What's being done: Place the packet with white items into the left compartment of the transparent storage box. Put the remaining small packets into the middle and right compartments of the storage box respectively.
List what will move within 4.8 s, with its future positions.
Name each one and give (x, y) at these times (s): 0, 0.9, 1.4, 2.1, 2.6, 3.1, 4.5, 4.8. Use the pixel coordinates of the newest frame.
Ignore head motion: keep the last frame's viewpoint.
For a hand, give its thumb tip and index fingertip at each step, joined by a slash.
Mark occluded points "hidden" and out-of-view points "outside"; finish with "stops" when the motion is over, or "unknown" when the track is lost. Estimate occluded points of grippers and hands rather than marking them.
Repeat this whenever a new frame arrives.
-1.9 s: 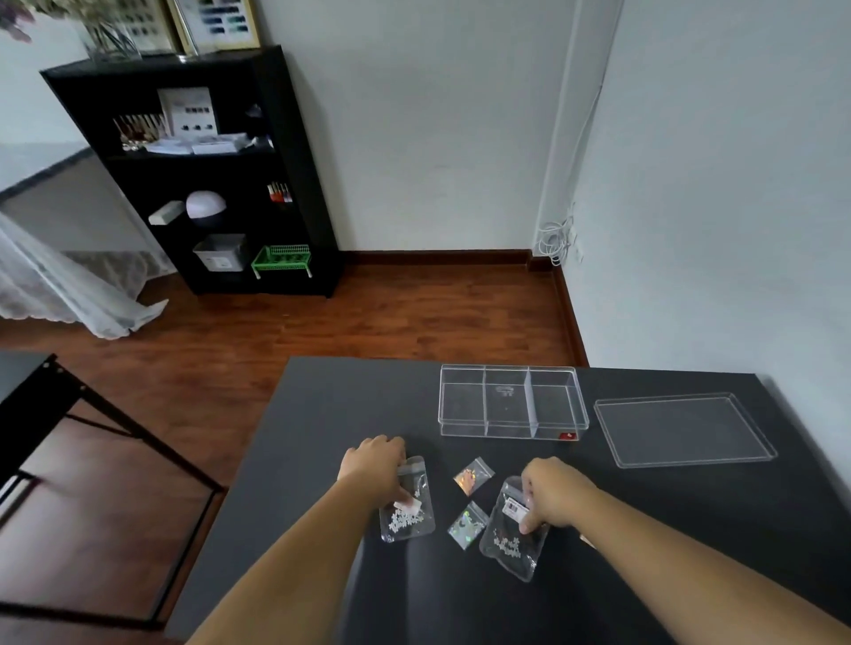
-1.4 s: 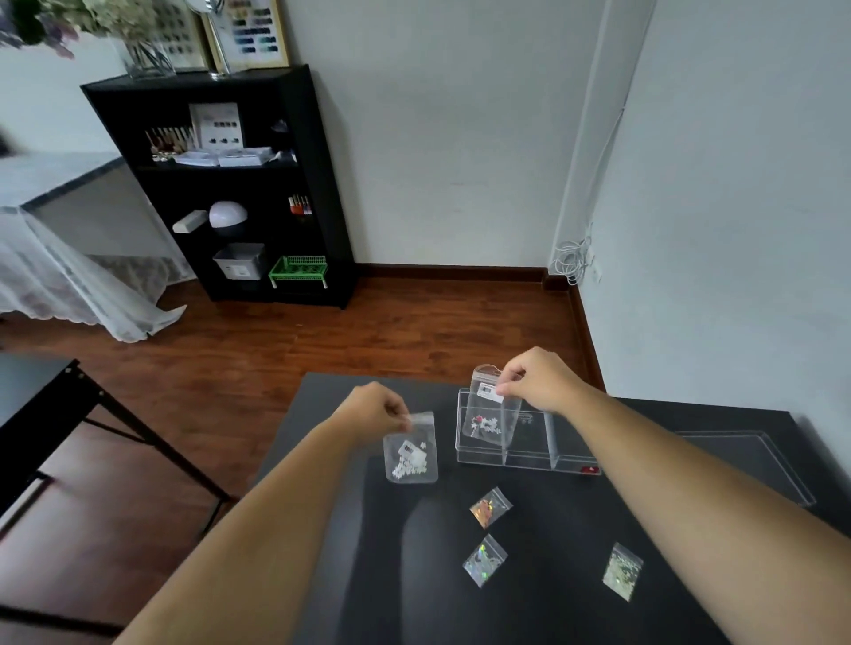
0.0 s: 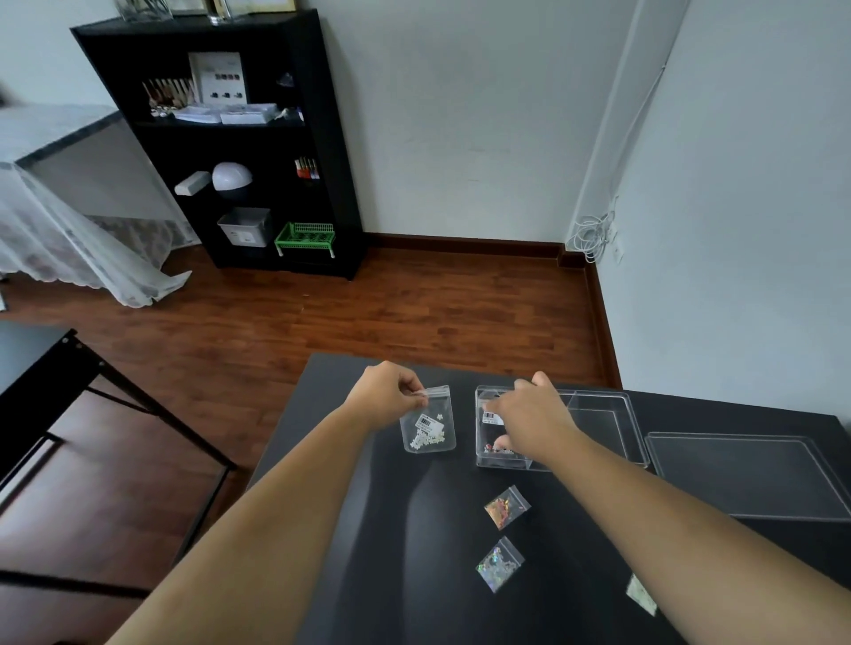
clear packet of white pieces: (428, 422) (493, 389) (502, 420) (496, 423) (489, 423) (490, 425) (504, 427) (504, 427)
small orange glitter packet: (507, 507) (507, 507) (507, 507) (507, 507) (507, 507) (507, 507) (526, 527) (532, 513)
small pale green glitter packet: (642, 593) (642, 593) (642, 593) (642, 593) (642, 593) (642, 593) (645, 571) (606, 440)
left hand: (424, 400)/(424, 402) (487, 385)/(482, 368) (494, 453)/(486, 383) (495, 452)/(482, 380) (494, 453)/(482, 380) (494, 453)/(482, 380) (504, 527)/(500, 527) (515, 513)/(519, 516)
right hand: (493, 434)/(495, 411) (500, 376)/(507, 382) (507, 393)/(515, 401) (489, 424)/(481, 382) (488, 429)/(496, 422) (491, 438)/(491, 413) (647, 581)/(650, 575) (609, 435)/(612, 447)

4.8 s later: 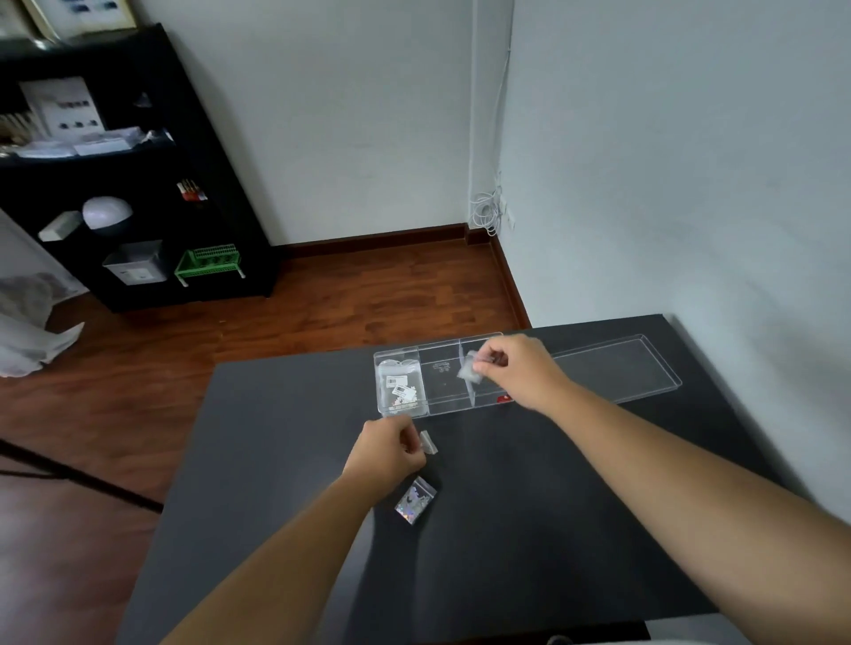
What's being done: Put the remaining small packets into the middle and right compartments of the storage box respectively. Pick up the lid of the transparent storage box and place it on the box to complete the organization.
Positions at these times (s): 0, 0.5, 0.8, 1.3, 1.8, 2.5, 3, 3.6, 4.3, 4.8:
small orange glitter packet: (424, 444) (411, 381) (446, 377) (440, 384) (440, 384) (440, 384) hidden hidden hidden hidden
small blue-silver glitter packet: (415, 500) (415, 500) (415, 500) (415, 500) (417, 495) (446, 379) (447, 387) stops
small pale green glitter packet: (472, 368) (449, 395) (449, 395) (449, 395) (449, 395) (449, 395) hidden hidden hidden hidden
transparent storage box lid: (612, 371) (612, 371) (612, 371) (612, 371) (612, 371) (612, 371) (612, 371) (599, 373) (603, 351) (472, 358)
left hand: (416, 452)/(417, 452) (415, 389)/(410, 392) (450, 374)/(443, 362) (385, 408)/(389, 402) (383, 406)/(385, 408) (380, 411)/(385, 409) (423, 382)/(417, 360) (567, 419)/(556, 405) (550, 337)/(549, 347) (398, 352)/(394, 340)
right hand: (475, 365)/(479, 374) (454, 365)/(451, 360) (474, 374)/(469, 367) (429, 470)/(419, 452) (419, 492)/(422, 478) (438, 370)/(435, 359) (498, 364)/(498, 349) (640, 408)/(628, 387) (674, 345)/(680, 335) (540, 327)/(538, 322)

